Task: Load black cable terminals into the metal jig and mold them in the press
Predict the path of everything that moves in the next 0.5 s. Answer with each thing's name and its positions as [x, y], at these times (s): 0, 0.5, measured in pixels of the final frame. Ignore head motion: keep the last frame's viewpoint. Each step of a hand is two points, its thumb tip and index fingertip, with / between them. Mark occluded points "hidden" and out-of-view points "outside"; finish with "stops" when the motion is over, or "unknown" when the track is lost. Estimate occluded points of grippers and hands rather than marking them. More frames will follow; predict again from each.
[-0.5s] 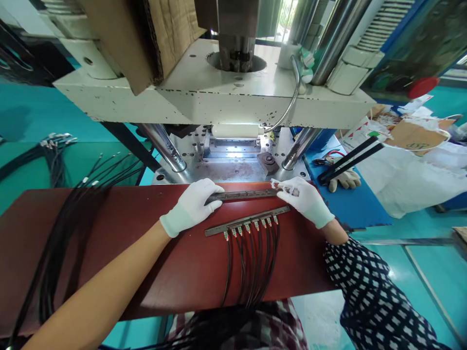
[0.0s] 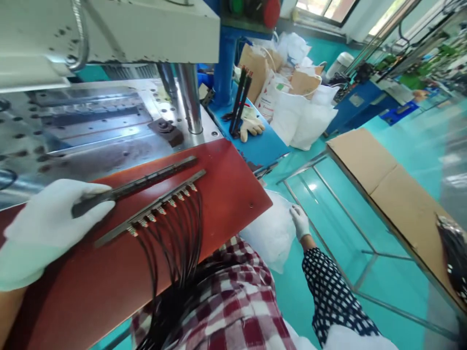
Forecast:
slotted metal jig bar: [136, 185] [149, 178]
left hand: [109, 205]/[107, 194] [156, 201]/[153, 196]
right hand: [293, 201]/[292, 206] [290, 175]/[288, 168]

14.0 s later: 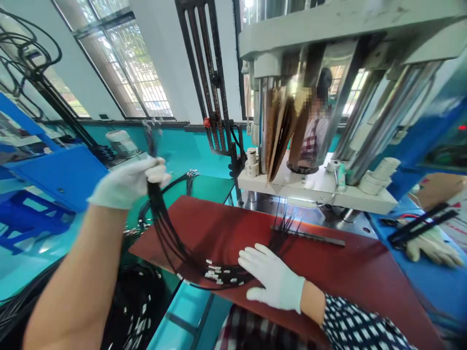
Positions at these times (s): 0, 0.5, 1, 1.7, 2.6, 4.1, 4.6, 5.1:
slotted metal jig bar: [308, 236] [308, 236] [308, 236] hidden [330, 247] [314, 255] [313, 252] [311, 250]
bundle of black cables with terminals: [174, 245] outside outside outside outside outside outside outside

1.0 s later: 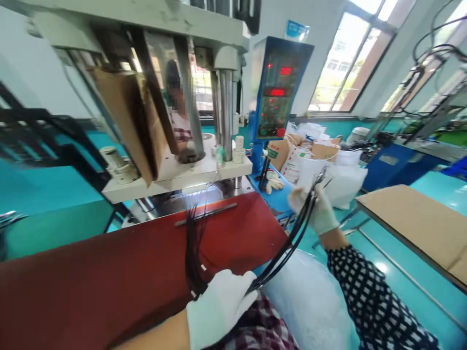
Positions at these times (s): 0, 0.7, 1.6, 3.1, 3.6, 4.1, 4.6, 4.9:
slotted metal jig bar: [207, 214] hidden [224, 208] [204, 219] [201, 217] [200, 217] [200, 218] [201, 221]
bundle of black cables with terminals: [281, 259] [277, 280] [268, 295] [241, 290] [236, 278] [241, 284] stops
left hand: [255, 294]/[251, 289] [208, 189]/[214, 175] [219, 212]/[219, 212] [211, 206]/[212, 217] [208, 205]/[208, 220] stops
right hand: [308, 183]/[301, 191] [236, 234]/[231, 237] [227, 246]/[230, 247] [206, 237]/[210, 243] [209, 237]/[215, 238] [213, 229]/[217, 232] [203, 229]/[210, 235] [207, 230]/[214, 237]

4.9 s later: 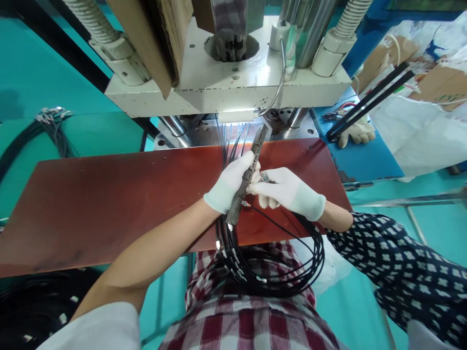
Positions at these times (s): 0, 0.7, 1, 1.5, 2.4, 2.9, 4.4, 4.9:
slotted metal jig bar: [247, 175] [252, 183] [252, 180] [251, 180] [252, 177] [255, 180] [258, 183] [259, 181]
left hand: [254, 149]/[254, 174] [264, 158]/[259, 177] [264, 158]/[261, 178] [264, 157]/[261, 177] [264, 159]/[259, 177] [268, 162]/[264, 180] [275, 168]/[266, 183] [272, 167]/[263, 182]
right hand: [253, 187]/[261, 198] [260, 195]/[258, 202] [273, 194]/[272, 186] [277, 193]/[281, 205] [262, 187]/[270, 197] [260, 189]/[273, 201] [268, 185]/[275, 199] [280, 177]/[279, 182]

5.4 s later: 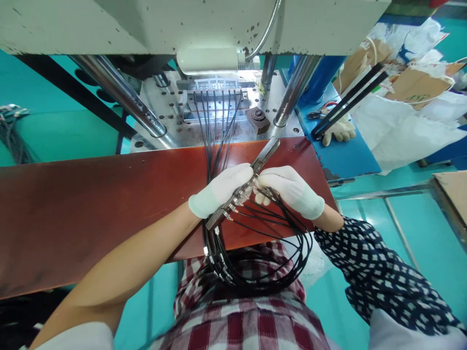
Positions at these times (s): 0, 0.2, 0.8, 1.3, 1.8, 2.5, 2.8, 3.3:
left hand: [255, 169]/[250, 188] [261, 172]/[252, 185] [255, 169]/[252, 185] [259, 175]/[254, 191] [258, 174]/[252, 190] [258, 175]/[253, 190] [265, 184]/[248, 191] [261, 174]/[249, 188]
right hand: [261, 179]/[259, 195] [260, 178]/[260, 196] [276, 185]/[275, 187] [267, 170]/[276, 188] [276, 183]/[273, 191] [268, 185]/[277, 189] [268, 185]/[276, 189] [278, 179]/[277, 183]

